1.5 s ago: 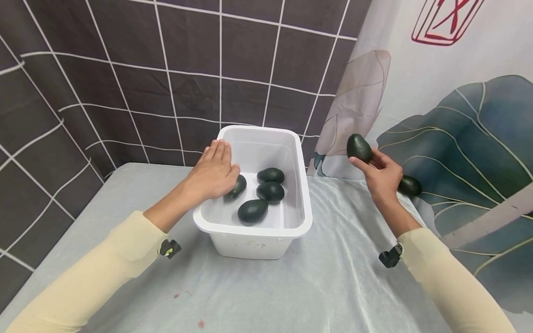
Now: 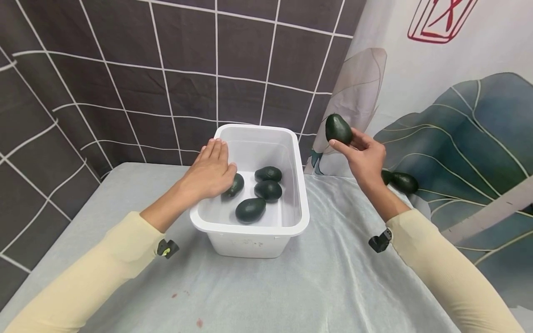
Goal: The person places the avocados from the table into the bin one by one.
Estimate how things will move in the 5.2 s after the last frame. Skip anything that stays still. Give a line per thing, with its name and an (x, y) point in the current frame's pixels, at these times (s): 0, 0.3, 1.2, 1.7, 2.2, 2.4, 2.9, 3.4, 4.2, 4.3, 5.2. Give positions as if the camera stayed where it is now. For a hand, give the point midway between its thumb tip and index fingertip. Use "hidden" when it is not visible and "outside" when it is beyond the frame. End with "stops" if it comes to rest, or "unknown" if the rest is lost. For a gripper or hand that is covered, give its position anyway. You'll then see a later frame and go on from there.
dark green avocado: (338, 130) (332, 128) (318, 126) (315, 122) (307, 119) (301, 119) (288, 127) (278, 136) (252, 183) stops
right hand: (344, 134) (339, 131) (325, 130) (321, 126) (314, 124) (309, 124) (295, 130) (285, 138) (283, 139) (284, 139) (299, 138)

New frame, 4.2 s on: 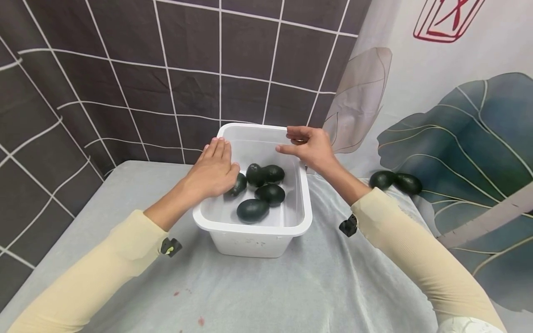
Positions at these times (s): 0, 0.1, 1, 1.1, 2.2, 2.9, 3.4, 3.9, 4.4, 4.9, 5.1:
right hand: (286, 139) (287, 138) (302, 137) (304, 138) (315, 147) (318, 151) (323, 157) (328, 160) (334, 164) (342, 166) (346, 166)

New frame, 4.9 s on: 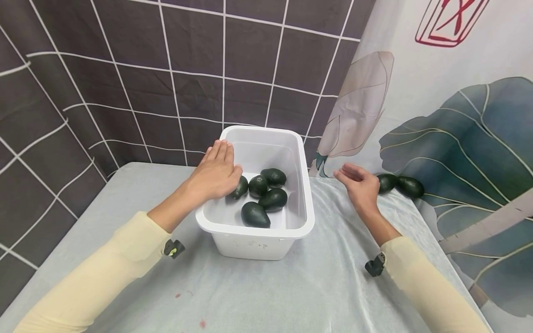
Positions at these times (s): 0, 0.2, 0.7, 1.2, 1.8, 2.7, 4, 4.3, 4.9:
right hand: (344, 168) (348, 168) (355, 169) (363, 170) (369, 170) (380, 169) (391, 174) stops

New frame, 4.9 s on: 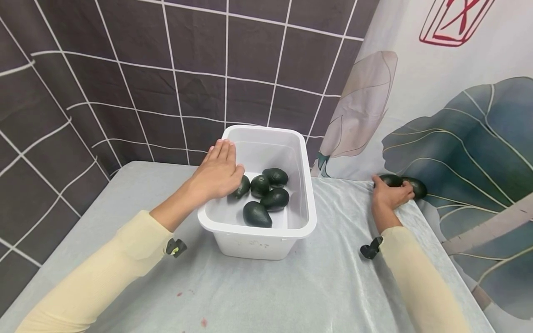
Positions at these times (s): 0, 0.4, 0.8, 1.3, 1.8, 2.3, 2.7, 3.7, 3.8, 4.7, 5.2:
dark green avocado: (389, 181) (388, 182) (388, 182) (389, 182) (390, 183) (392, 183) (394, 183) (390, 175) (389, 175) (374, 169) (371, 170)
right hand: (396, 178) (392, 181) (392, 181) (392, 183) (394, 184) (398, 184) (402, 184) (399, 178) (397, 177) (382, 171) (379, 171)

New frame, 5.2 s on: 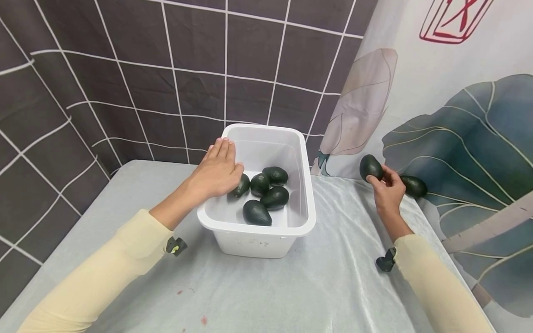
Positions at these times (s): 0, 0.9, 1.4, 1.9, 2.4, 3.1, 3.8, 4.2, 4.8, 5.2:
dark green avocado: (371, 168) (364, 161) (360, 159) (358, 154) (357, 148) (356, 141) (345, 135) (339, 132) (329, 128) (321, 125)
right hand: (379, 170) (372, 163) (369, 160) (366, 155) (366, 148) (365, 141) (354, 136) (348, 133) (339, 129) (330, 126)

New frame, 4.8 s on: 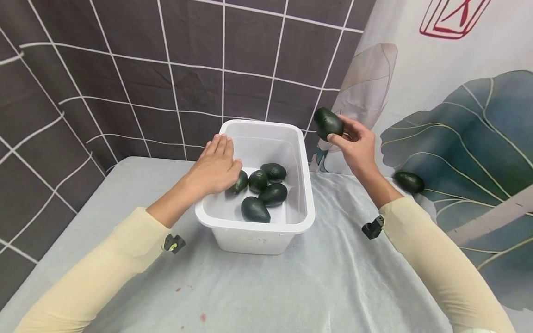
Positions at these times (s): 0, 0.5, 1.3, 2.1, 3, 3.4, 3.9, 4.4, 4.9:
dark green avocado: (328, 124) (320, 121) (306, 118) (285, 121) (246, 167) stops
right hand: (338, 125) (329, 122) (314, 119) (293, 121) (289, 124) (295, 127) (304, 130) (309, 135) (313, 138)

